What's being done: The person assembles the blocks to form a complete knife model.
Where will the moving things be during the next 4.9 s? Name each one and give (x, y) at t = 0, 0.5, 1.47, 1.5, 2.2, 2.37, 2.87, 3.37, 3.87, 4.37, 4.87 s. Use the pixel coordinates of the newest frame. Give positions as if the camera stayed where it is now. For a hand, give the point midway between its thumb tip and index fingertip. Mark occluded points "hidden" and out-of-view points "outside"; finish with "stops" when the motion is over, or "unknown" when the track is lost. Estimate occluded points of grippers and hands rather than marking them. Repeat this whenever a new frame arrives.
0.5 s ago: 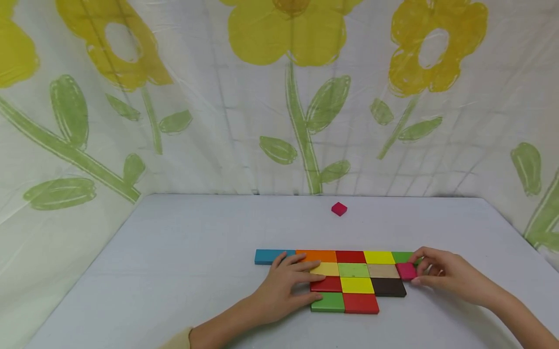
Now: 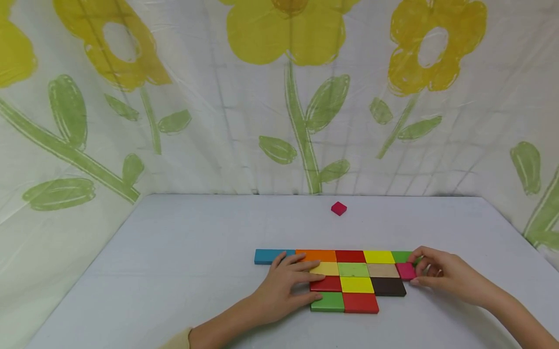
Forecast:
right hand: (409, 274) (408, 274) (410, 262) (409, 261) (364, 225) (357, 219) (341, 208) (334, 207) (335, 211) (336, 213) (342, 218)

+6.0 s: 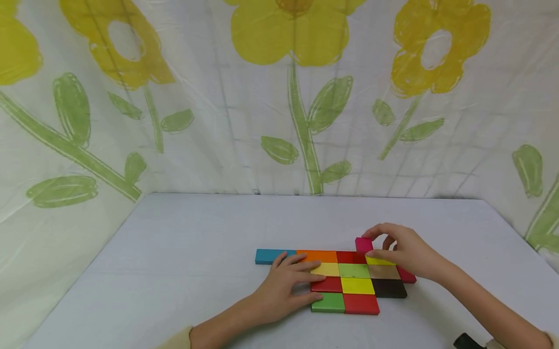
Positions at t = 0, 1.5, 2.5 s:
small magenta square block: (363, 245) (386, 291) (386, 303)
right hand: (362, 248) (385, 295) (384, 307)

